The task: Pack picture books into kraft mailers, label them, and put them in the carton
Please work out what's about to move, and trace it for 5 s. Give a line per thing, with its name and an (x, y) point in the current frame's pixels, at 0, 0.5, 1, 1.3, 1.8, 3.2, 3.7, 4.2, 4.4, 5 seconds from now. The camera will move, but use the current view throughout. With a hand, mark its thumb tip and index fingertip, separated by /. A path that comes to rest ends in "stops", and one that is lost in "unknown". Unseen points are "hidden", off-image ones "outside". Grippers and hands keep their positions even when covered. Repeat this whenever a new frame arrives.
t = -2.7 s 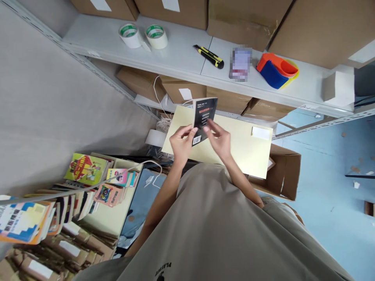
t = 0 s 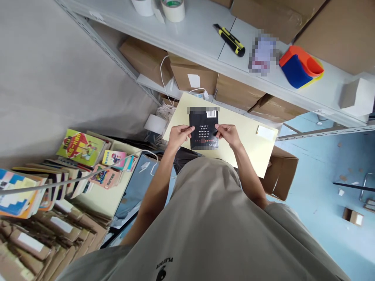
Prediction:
black crossword book: (204, 129) (202, 122) (216, 116) (198, 140) (191, 113) hidden hidden (192, 109) stops
white foam wrapping sheet: hidden hidden hidden hidden hidden (183, 133) (180, 133) (158, 124) (153, 122) (122, 107)
left hand: (197, 125)/(192, 131) (200, 121)/(199, 116) (215, 131)/(219, 122) (188, 142)/(191, 141) (181, 119)/(185, 114) (178, 137)/(175, 138) (176, 138)/(176, 138) unknown
right hand: (215, 123)/(216, 134) (208, 124)/(210, 125) (207, 122)/(209, 125) (203, 141)/(208, 141) (197, 117)/(199, 118) (180, 128)/(180, 125) (176, 129)/(177, 129) (161, 119)/(159, 119) (157, 115)/(154, 117) (119, 89)/(125, 88)

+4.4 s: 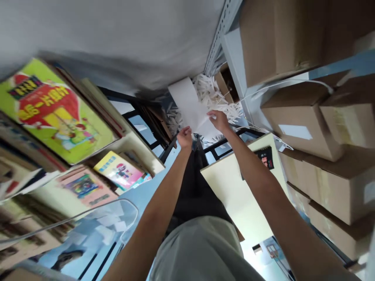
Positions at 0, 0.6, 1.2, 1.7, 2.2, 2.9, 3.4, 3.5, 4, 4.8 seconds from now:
white foam wrapping sheet: (198, 121) (217, 160) (298, 268) (286, 240) (284, 258) (265, 207) (254, 197) (255, 203) (259, 209) (259, 209)
left hand: (189, 129)/(190, 127) (195, 166)/(193, 155) (238, 238)/(227, 209) (235, 209)/(234, 199) (249, 209)/(246, 187) (232, 176)/(225, 162) (248, 181)/(248, 160) (245, 180)/(246, 160) (242, 191)/(249, 172) (242, 181)/(247, 173)
right hand: (210, 118)/(205, 116) (258, 152)/(255, 135) outside/(360, 199) (280, 259)/(278, 235) outside/(291, 264) (285, 215)/(284, 210) (269, 215)/(272, 208) (271, 224)/(270, 215) (268, 213)/(270, 207) (251, 193)/(247, 191)

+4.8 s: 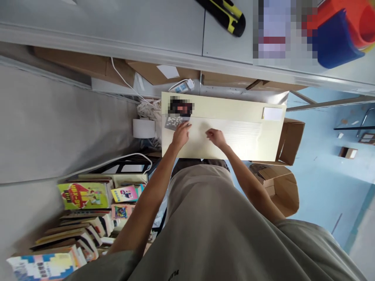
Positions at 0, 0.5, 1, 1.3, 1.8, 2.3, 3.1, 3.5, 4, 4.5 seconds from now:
black crossword book: (179, 115) (180, 116) (184, 110) (211, 109) (240, 138) (234, 135) stops
white foam wrapping sheet: (217, 137) (217, 137) (217, 137) (217, 137) (217, 137) (217, 137) (217, 135) (229, 135) (234, 136) (236, 133)
left hand: (191, 134)/(193, 125) (175, 115)/(169, 107) (177, 104)/(174, 101) (204, 106)/(195, 103) (233, 130)/(227, 131) (227, 129)/(222, 128) (224, 135)/(220, 133) (225, 137)/(220, 134) (232, 137)/(222, 132) (237, 146)/(230, 138)
right hand: (207, 133)/(205, 135) (185, 132)/(187, 138) (183, 131)/(184, 135) (206, 133)/(207, 132) (242, 138)/(240, 144) (239, 140)/(238, 140) (249, 140)/(247, 141) (233, 138)/(229, 138) (238, 130)/(239, 129) (237, 127)/(236, 132)

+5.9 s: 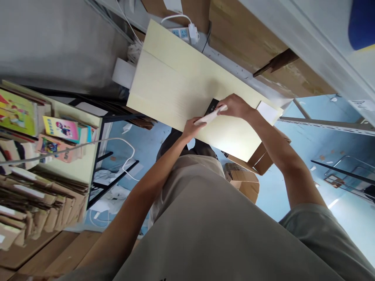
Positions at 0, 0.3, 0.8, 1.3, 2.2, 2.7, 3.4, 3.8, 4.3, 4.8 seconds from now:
black crossword book: (210, 115) (197, 108) (198, 112) (201, 113) stops
white foam wrapping sheet: (210, 116) (197, 108) (198, 111) stops
yellow and black utility knife: hidden hidden hidden hidden outside (203, 89) (196, 104) (195, 103) stops
left hand: (207, 123)/(205, 121) (190, 117)/(185, 120) (184, 124)/(183, 128) (186, 116)/(194, 102) outside (184, 114)/(189, 103) (189, 111)/(196, 96) (189, 108)/(196, 94) stops
right hand: (217, 112)/(215, 110) (196, 99)/(201, 92) (197, 96)/(199, 92) (188, 115)/(190, 99) outside (200, 98)/(209, 85) (193, 108)/(201, 102) (191, 105)/(202, 99) stops

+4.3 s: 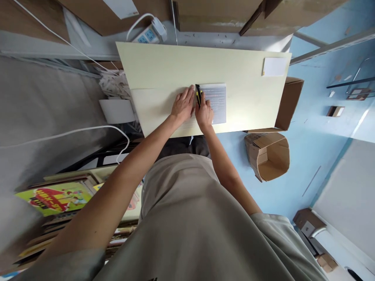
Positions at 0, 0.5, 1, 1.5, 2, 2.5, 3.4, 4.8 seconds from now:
yellow and black utility knife: (199, 96) (198, 96) (198, 102) (200, 108) (200, 118) (202, 129) (221, 119) hidden
left hand: (198, 106)/(197, 88) (198, 106)/(197, 88) (198, 107)/(197, 88) (198, 106)/(196, 88) (198, 110)/(197, 88) (203, 110)/(202, 91) (198, 92)/(197, 93) (202, 104)/(204, 106)
right hand: (197, 102)/(203, 92) (198, 102)/(203, 94) (196, 107)/(202, 97) (200, 116)/(203, 105) (201, 126)/(204, 115) (204, 138)/(205, 127) (218, 124)/(224, 112) (221, 104)/(222, 99)

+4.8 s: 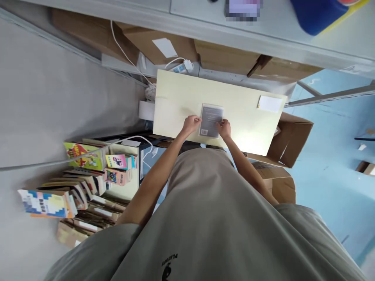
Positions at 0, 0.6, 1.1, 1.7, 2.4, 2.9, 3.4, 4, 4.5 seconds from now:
black crossword book: (211, 121) (217, 123) (230, 122) (268, 120) (244, 101) (206, 103) (201, 96) (196, 110) (200, 103)
white foam wrapping sheet: (210, 121) (216, 123) (230, 125) (270, 133) (220, 116) (198, 104) (197, 94) (196, 111) (198, 102)
left hand: (201, 118)/(203, 120) (203, 126)/(204, 128) (207, 119)/(209, 120) (228, 140)/(235, 135) (164, 134)/(180, 122) (186, 105)/(181, 116) (202, 116)/(204, 110) (181, 109)/(183, 108) (199, 119)/(196, 110)

